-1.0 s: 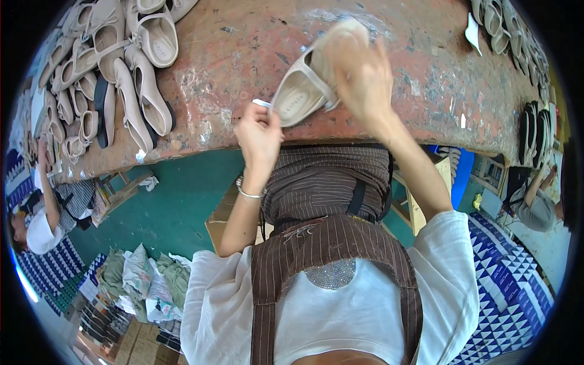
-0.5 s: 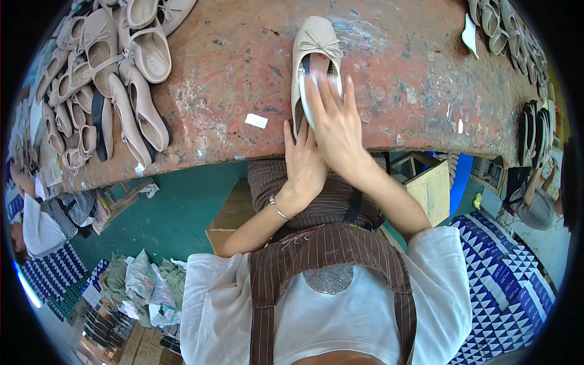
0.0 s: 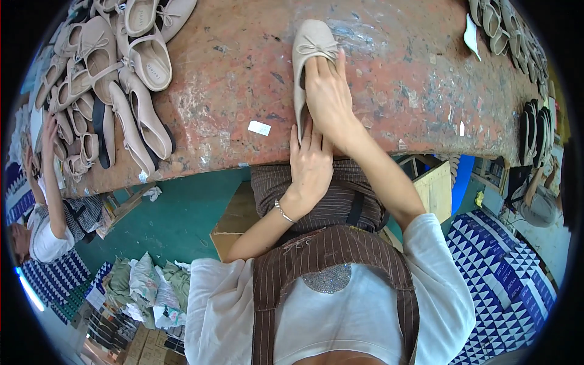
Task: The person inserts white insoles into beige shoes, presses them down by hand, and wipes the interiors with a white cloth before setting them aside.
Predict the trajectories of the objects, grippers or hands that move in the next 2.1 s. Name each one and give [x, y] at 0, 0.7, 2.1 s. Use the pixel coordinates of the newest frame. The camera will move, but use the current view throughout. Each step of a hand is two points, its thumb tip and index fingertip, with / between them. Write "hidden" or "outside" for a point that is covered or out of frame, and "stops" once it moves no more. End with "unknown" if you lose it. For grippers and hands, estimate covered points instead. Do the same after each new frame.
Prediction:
beige shoe with bow and strap: [314, 80] [296, 76] hidden
beige shoe with bow and strap: hidden outside [304, 104]
white insole: [472, 36] [472, 36] [413, 114]
left hand: [325, 148]/[324, 127] [305, 140]/[302, 123] [260, 140]/[254, 127]
right hand: [314, 85]/[315, 63] [321, 84]/[307, 74] [422, 95]/[397, 86]

